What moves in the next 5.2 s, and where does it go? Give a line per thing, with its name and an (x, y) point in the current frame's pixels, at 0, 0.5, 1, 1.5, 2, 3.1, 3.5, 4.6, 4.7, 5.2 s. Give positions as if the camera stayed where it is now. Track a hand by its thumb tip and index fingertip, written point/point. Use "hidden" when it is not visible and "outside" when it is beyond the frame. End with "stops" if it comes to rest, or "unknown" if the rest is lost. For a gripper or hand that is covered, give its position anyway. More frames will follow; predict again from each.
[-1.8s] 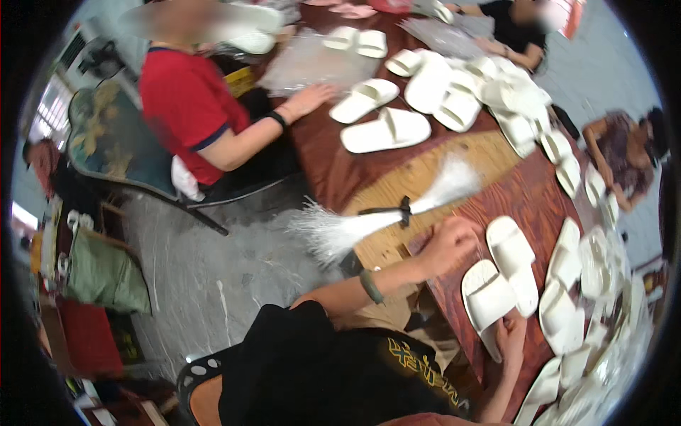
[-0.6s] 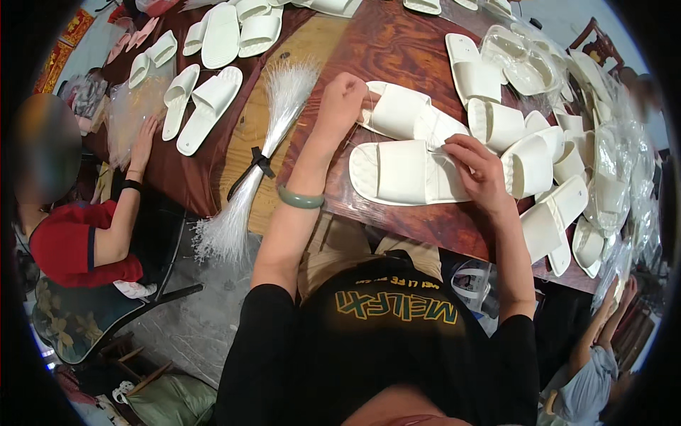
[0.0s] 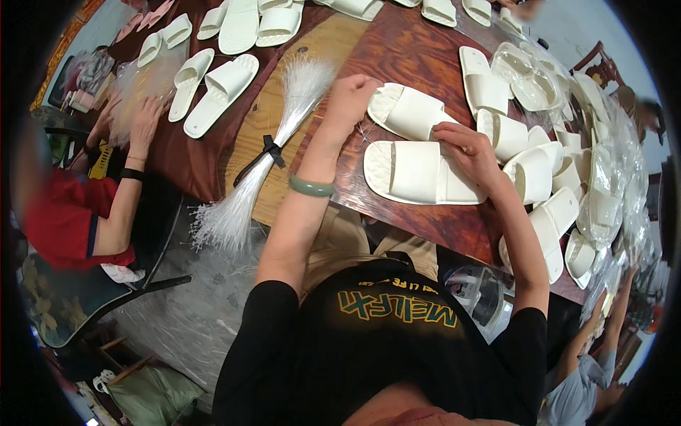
thin clear plastic tie: (365, 130) hidden hidden hidden (390, 82) hidden hidden (390, 81) stops
left hand: (378, 83)/(382, 90) (390, 91)/(391, 91) (392, 81)/(389, 83) (382, 75)/(391, 68) (384, 80)/(393, 75) (422, 90)/(422, 89) (412, 80)/(413, 78) (379, 78)/(388, 83) stops
right hand: (447, 145)/(439, 134) (440, 129)/(432, 121) (466, 109)/(457, 96) (397, 76)/(389, 73) (403, 82)/(392, 82) (425, 73)/(418, 67) (422, 69)/(412, 73) (399, 81)/(398, 80) stops

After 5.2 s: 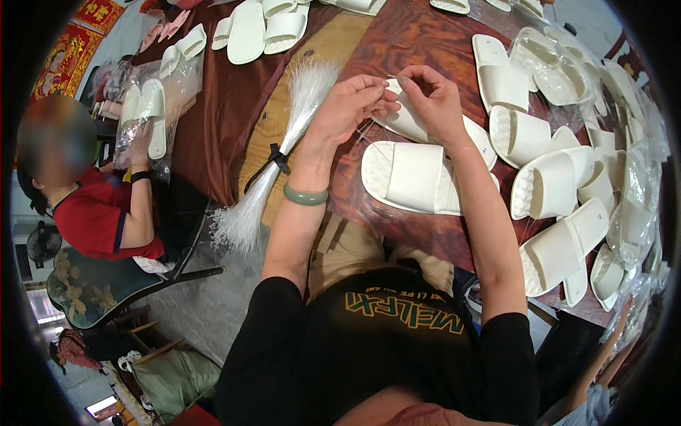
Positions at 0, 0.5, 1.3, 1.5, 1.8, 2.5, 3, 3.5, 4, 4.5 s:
left hand: (379, 85)/(389, 87) (379, 83)/(388, 83) (373, 81)/(381, 81) (379, 81)/(387, 83) (381, 82)/(390, 82) (384, 88)/(388, 90) (372, 74)/(377, 76) (130, 158)/(134, 151) (412, 132)/(407, 112) (398, 166)/(404, 150)
right hand: (402, 81)/(401, 79) (402, 87)/(402, 83) (400, 85)/(399, 81) (401, 87)/(402, 84) (401, 85)/(401, 80) (398, 90)/(399, 86) (412, 78)/(412, 72) (425, 63)/(420, 63) (443, 80)/(442, 80) (445, 76)/(444, 76)

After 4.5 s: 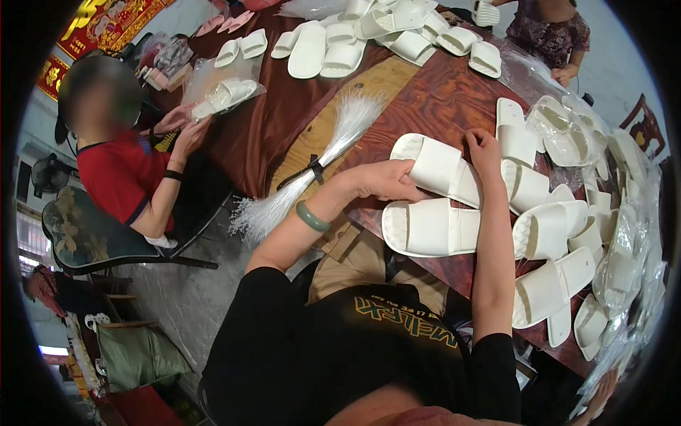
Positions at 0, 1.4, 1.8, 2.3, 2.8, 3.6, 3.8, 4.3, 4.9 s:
white slide slipper: (434, 229) (401, 205) (292, 110) (254, 129) stops
white slide slipper: (438, 169) (412, 148) (274, 102) stops
white slide slipper: (551, 288) (551, 288) (528, 291) (530, 300) (421, 221) (424, 209) (426, 221) (366, 230) (366, 230)
white slide slipper: (547, 230) (547, 230) (547, 230) (539, 236) (470, 191) (471, 189) (476, 194) (461, 187) (461, 187)
left hand: (418, 198)/(425, 187) (353, 176)/(369, 161) (265, 121)/(264, 118) (230, 120)/(234, 115) (339, 192)/(355, 183) (435, 157)/(444, 151) (443, 167)/(448, 162) (199, 175)/(201, 160) (467, 255)/(485, 213)
right hand: (468, 133)/(467, 133) (463, 181)/(466, 167) (552, 283)/(568, 271) (550, 263)/(550, 251) (462, 207)/(463, 196) (514, 215)/(510, 198) (531, 210)/(528, 198) (528, 228)/(523, 219) (457, 266)/(453, 261)

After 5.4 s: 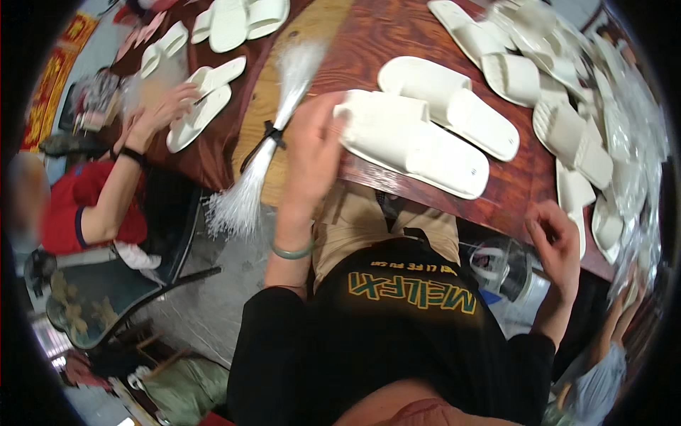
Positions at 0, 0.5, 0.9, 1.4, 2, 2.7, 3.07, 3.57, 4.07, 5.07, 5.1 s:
white slide slipper: (410, 142) (429, 164) stops
thin clear plastic tie: hidden (446, 144) (443, 139) (456, 146) (467, 147) hidden hidden hidden (403, 41) stops
left hand: (348, 118)/(345, 99) (373, 132)/(387, 116) (374, 132)/(384, 104) (365, 108)/(367, 115) (404, 59)/(408, 60) (422, 57)/(418, 58) (423, 70)/(418, 67) (426, 68)/(422, 67) (410, 49)/(413, 51) (393, 35)/(396, 38) (394, 36)/(397, 39)
right hand: (532, 223)/(532, 222) (459, 156)/(456, 152) (446, 143)/(444, 139) (474, 160)/(470, 156) (495, 174)/(490, 157) (465, 113)/(457, 105) (462, 123)/(454, 114) (456, 122)/(446, 113) (457, 127)/(450, 119) (413, 48)/(410, 50) (414, 48)/(411, 50)

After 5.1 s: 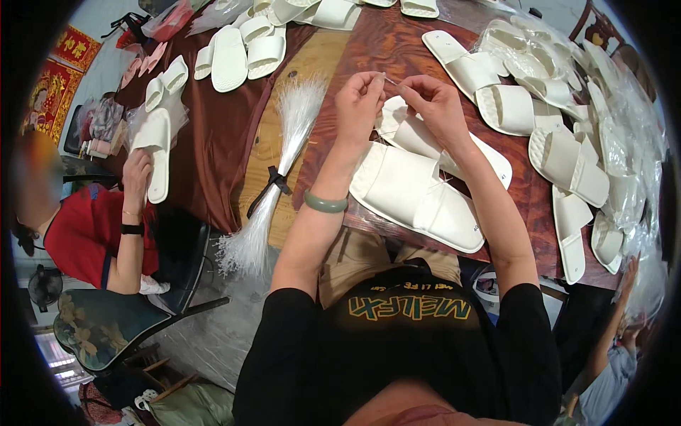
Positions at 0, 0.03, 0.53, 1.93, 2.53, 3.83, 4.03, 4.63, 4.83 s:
thin clear plastic tie: (389, 81) (390, 81) (394, 81) (403, 86) (401, 83) (397, 82) (396, 86) (390, 82) (406, 89)
left hand: (381, 77)/(385, 79) (382, 78)/(386, 79) (386, 79)/(387, 79) (396, 89)/(392, 86) (398, 85)/(397, 86) (390, 86)/(391, 79) (389, 89)/(389, 81) (382, 89)/(383, 81) (401, 95)/(403, 88)

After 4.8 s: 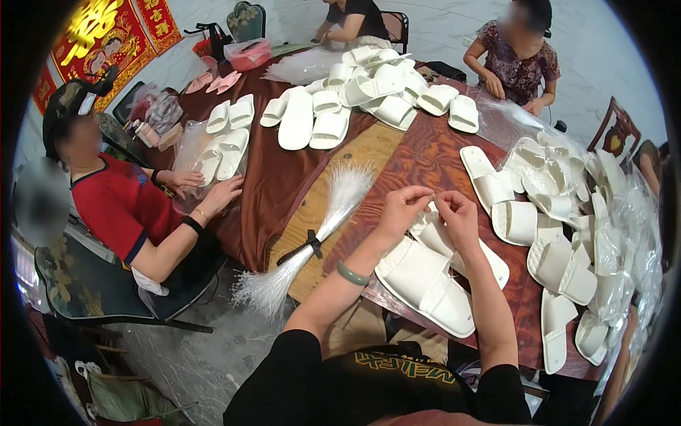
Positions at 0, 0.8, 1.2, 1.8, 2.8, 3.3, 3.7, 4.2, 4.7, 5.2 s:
white slide slipper: (426, 285) (426, 285) (426, 285) (426, 285) (426, 285) (424, 280) (432, 288) (304, 176) (308, 196) (308, 196)
white slide slipper: (454, 242) (454, 242) (454, 242) (454, 242) (454, 242) (454, 242) (452, 233) (275, 150) (279, 182) (279, 182)
white slide slipper: (562, 268) (562, 268) (562, 268) (562, 268) (562, 268) (562, 268) (562, 268) (562, 268) (562, 268) (537, 249)
white slide slipper: hidden hidden hidden hidden hidden hidden hidden (556, 201) (556, 201) (545, 212)
left hand: (430, 198)/(433, 193) (421, 187)/(425, 182) (424, 202)/(429, 197) (423, 195)/(428, 194) (306, 172)/(305, 166) (398, 223)/(400, 213) (417, 226)/(415, 234) (241, 157)/(247, 162) (236, 174)/(243, 173) (292, 224)/(306, 218)
right hand: (438, 198)/(436, 201) (436, 191)/(434, 193) (437, 204)/(435, 207) (436, 198)/(433, 200) (431, 194)/(429, 191) (457, 205)/(454, 201) (488, 233)/(483, 229) (458, 245)/(458, 242) (556, 233)/(582, 223) (546, 223)/(548, 212)

